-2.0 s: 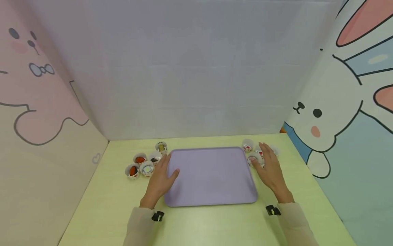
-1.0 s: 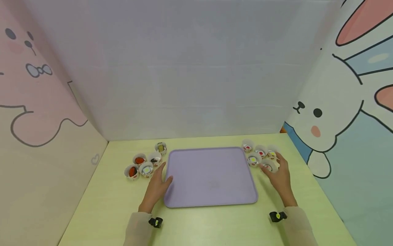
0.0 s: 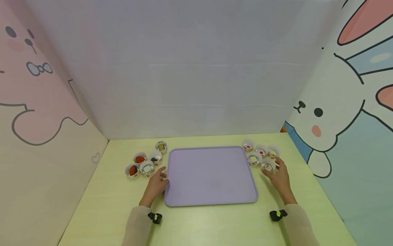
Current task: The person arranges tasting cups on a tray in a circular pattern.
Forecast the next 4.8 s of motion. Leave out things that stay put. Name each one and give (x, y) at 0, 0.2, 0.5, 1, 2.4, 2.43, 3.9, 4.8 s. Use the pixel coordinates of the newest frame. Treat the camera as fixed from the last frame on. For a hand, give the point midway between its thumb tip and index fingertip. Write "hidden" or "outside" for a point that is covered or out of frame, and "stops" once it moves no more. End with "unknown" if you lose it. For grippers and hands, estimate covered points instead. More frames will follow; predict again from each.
small white cup with pale pinkish food: (268, 165) (268, 165) (268, 165) (268, 165) (270, 156) (270, 156) (239, 147) (218, 147)
right hand: (269, 162) (268, 163) (268, 163) (266, 164) (267, 156) (267, 156) (236, 146) (215, 147)

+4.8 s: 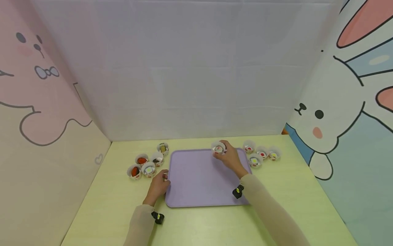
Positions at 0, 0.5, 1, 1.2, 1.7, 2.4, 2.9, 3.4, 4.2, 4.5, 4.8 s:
small white cup with pale pinkish food: (219, 148) (211, 149) (209, 150) (209, 151) stops
right hand: (215, 148) (208, 150) (207, 150) (207, 151) (207, 152) (208, 151) (211, 148) (217, 148) (234, 154) (241, 154) (252, 152)

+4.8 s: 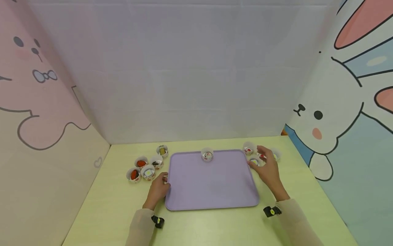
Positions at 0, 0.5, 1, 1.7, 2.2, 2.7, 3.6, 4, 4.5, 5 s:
small white cup with yellow food: (276, 154) (276, 154) (276, 154) (276, 154) (275, 154) (276, 154) (281, 152) (281, 149) (279, 145) (273, 143)
right hand: (252, 154) (269, 150) (276, 149) (278, 150) (275, 150) (273, 153) (279, 150) (279, 147) (276, 142) (270, 141)

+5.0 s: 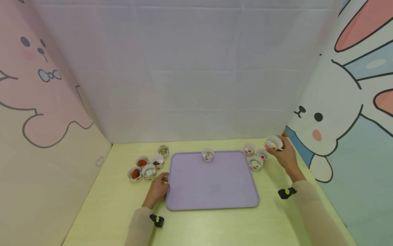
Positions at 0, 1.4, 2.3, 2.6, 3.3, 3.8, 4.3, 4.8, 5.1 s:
small white cup with yellow food: (273, 143) (249, 146) (233, 153) (229, 154) (224, 159) (222, 159) stops
right hand: (270, 142) (245, 145) (229, 153) (226, 154) (222, 159) (220, 159) (218, 158) (218, 158) (219, 155)

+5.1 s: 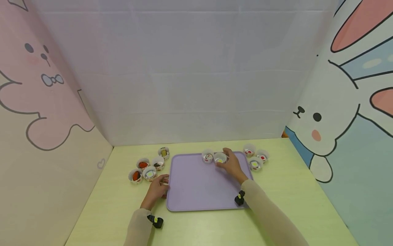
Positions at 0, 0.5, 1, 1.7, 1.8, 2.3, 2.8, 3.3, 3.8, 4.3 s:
right hand: (219, 156) (223, 150) (231, 146) (246, 143) (249, 142) (260, 142) (266, 144) (270, 149) (269, 154) (267, 154)

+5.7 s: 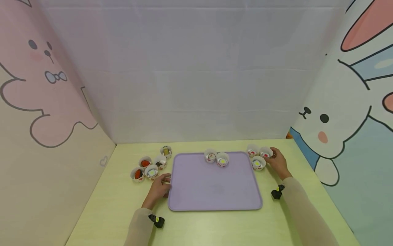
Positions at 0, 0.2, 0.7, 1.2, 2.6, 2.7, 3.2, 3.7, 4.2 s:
small white cup with red food: (266, 153) (266, 153) (266, 153) (270, 153) (268, 145) (267, 146) (255, 152) (244, 160) (237, 165)
right hand: (266, 152) (266, 152) (266, 153) (269, 152) (267, 144) (265, 144) (253, 152) (242, 160) (237, 165)

